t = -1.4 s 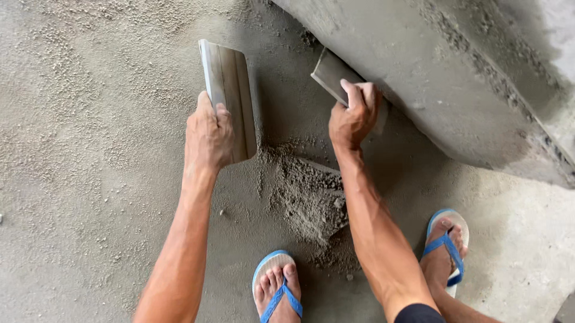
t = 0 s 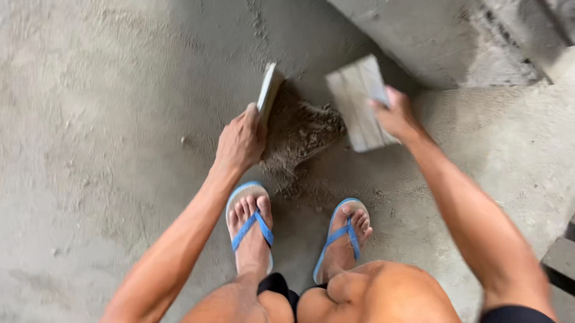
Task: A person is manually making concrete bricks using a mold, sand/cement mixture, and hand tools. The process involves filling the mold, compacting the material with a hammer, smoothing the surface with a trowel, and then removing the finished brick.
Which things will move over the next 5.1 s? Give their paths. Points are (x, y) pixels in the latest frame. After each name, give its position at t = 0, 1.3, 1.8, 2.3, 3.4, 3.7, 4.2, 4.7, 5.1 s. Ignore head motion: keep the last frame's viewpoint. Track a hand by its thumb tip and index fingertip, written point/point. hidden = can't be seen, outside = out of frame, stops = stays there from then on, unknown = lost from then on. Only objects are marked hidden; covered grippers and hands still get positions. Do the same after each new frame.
white plastic scraper board: (269, 94) (231, 140) (208, 162) (230, 132) (221, 103) (203, 130) (210, 133) (248, 117) (234, 72)
gray-brown grooved scraper board: (362, 104) (331, 197) (323, 104) (269, 109) (328, 124) (314, 203) (300, 140) (350, 123) (336, 79)
heap of damp sand-cement mix: (301, 135) (289, 141) (268, 126) (263, 129) (274, 145) (274, 145) (255, 138) (296, 135) (286, 134)
left hand: (256, 132)/(253, 122) (233, 159)/(220, 143) (208, 180)/(206, 173) (238, 157)/(227, 147) (225, 143)/(221, 117) (203, 152)/(205, 144) (212, 162)/(205, 141) (255, 151)/(246, 131) (233, 108)/(227, 84)
right hand: (369, 112)/(381, 103) (351, 186)/(352, 193) (336, 111)/(342, 112) (291, 121)/(293, 125) (334, 150)/(340, 156) (322, 198)/(327, 200) (311, 149)/(332, 153) (355, 130)/(360, 138) (351, 104)/(348, 97)

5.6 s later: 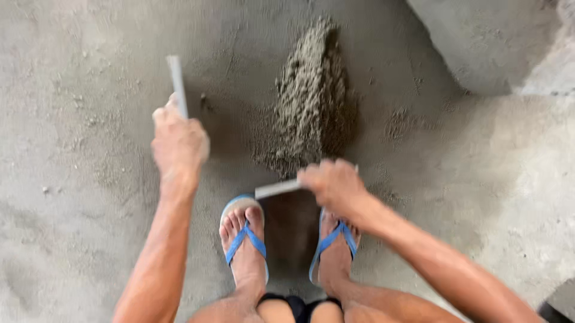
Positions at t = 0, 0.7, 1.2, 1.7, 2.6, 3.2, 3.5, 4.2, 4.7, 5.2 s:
white plastic scraper board: (179, 90) (282, 70) (291, 62) (240, 81) (243, 26) hidden hidden hidden hidden hidden
gray-brown grooved scraper board: (289, 187) (335, 113) (365, 82) (418, 87) (348, 118) hidden hidden hidden hidden hidden
heap of damp sand-cement mix: (312, 99) (325, 69) (327, 73) (327, 67) (314, 64) hidden hidden hidden hidden hidden
left hand: (189, 124)/(177, 109) (283, 111)/(268, 87) (292, 95)/(287, 77) (236, 100)/(237, 84) (237, 69)/(235, 42) unknown
right hand: (321, 178)/(314, 179) (366, 109)/(372, 115) (380, 98)/(380, 98) (435, 104)/(448, 85) (357, 87)/(350, 65) unknown

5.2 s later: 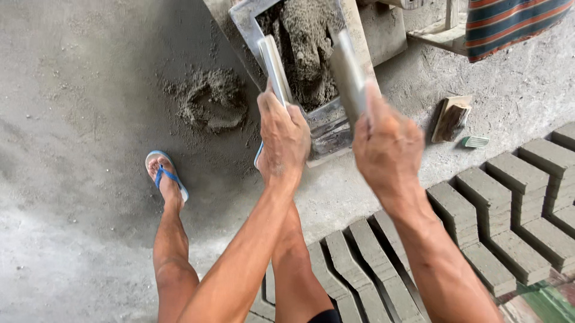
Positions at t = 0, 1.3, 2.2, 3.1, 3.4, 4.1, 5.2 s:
white plastic scraper board: (276, 75) (266, 95) (180, 116) (192, 108) (158, 115) (250, 75) (266, 56)
gray-brown grooved scraper board: (349, 76) (351, 98) (240, 139) (218, 132) (217, 134) (340, 112) (336, 40)
left hand: (284, 112)/(276, 92) (276, 124)/(267, 102) (185, 134)/(179, 121) (184, 124)/(186, 105) (158, 133)/(153, 117) (256, 109)/(243, 86) (281, 94)/(258, 61)
right hand: (370, 120)/(367, 93) (364, 135)/(369, 103) (241, 152)/(246, 150) (222, 132)/(223, 134) (223, 141)/(227, 144) (356, 127)/(357, 125) (347, 88)/(344, 57)

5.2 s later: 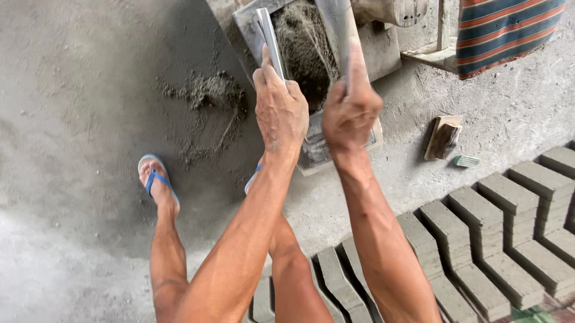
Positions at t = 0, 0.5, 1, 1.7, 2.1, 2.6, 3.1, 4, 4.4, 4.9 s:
white plastic scraper board: (270, 49) (265, 161) (320, 226) (353, 246) (346, 183) (320, 125) (343, 124) (328, 122) (321, 115) (328, 124)
gray-brown grooved scraper board: (340, 36) (431, 201) (498, 115) (413, 164) (274, 57) (293, 67) (316, 23) (317, 70) (309, 48) (299, 38)
left hand: (284, 88)/(262, 54) (263, 197)/(245, 161) (335, 253)/(304, 235) (372, 269)/(343, 248) (356, 189)/(339, 186) (343, 113)/(335, 121) (351, 119)/(336, 131) (336, 119)/(326, 125) (330, 113)/(314, 126) (335, 123)/(317, 140)
right hand: (348, 85)/(347, 53) (436, 243)/(480, 184) (527, 143)/(529, 87) outside/(525, 124) (328, 6)/outside (316, 45)/(304, 70) outside/(310, 2) (321, 49)/(311, 55) (319, 40)/(269, 12) (295, 19)/(256, 4)

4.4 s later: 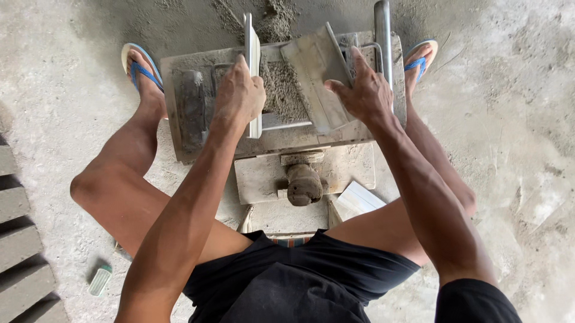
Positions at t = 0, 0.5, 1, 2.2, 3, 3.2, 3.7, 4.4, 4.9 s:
white plastic scraper board: (253, 74) (245, 72) (234, 67) (246, 67) (268, 8) (241, 40) outside (183, 10) outside
gray-brown grooved scraper board: (319, 79) (331, 68) (290, 61) (362, 51) (324, 78) (316, 81) outside (265, 10) outside
left hand: (254, 80)/(243, 64) (246, 76)/(229, 56) (232, 73)/(220, 58) (242, 74)/(234, 62) (256, 33)/(251, 19) (234, 33)/(229, 25) outside (180, 11)/(177, 21) outside
right hand: (324, 86)/(358, 49) (348, 66)/(371, 34) (315, 69)/(323, 69) (398, 44)/(395, 56) (345, 92)/(360, 87) (332, 86)/(351, 87) outside (283, 7)/(285, 12) outside

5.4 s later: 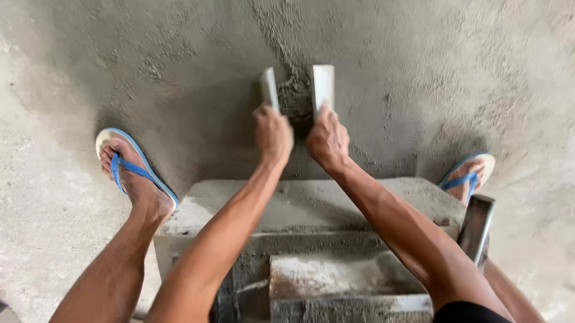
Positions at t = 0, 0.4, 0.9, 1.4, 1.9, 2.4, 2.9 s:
white plastic scraper board: (270, 92) (282, 60) (239, 111) (285, 102) (318, 169) outside outside
gray-brown grooved scraper board: (323, 92) (306, 158) (370, 115) (326, 109) (386, 174) outside outside
left hand: (273, 124)/(263, 113) (264, 72)/(268, 55) (235, 118)/(230, 119) (282, 106)/(277, 110) (320, 202)/(313, 187) outside outside
right hand: (342, 119)/(347, 91) (334, 151)/(334, 151) (378, 139)/(377, 135) (329, 127)/(329, 122) (395, 212)/(399, 200) outside outside

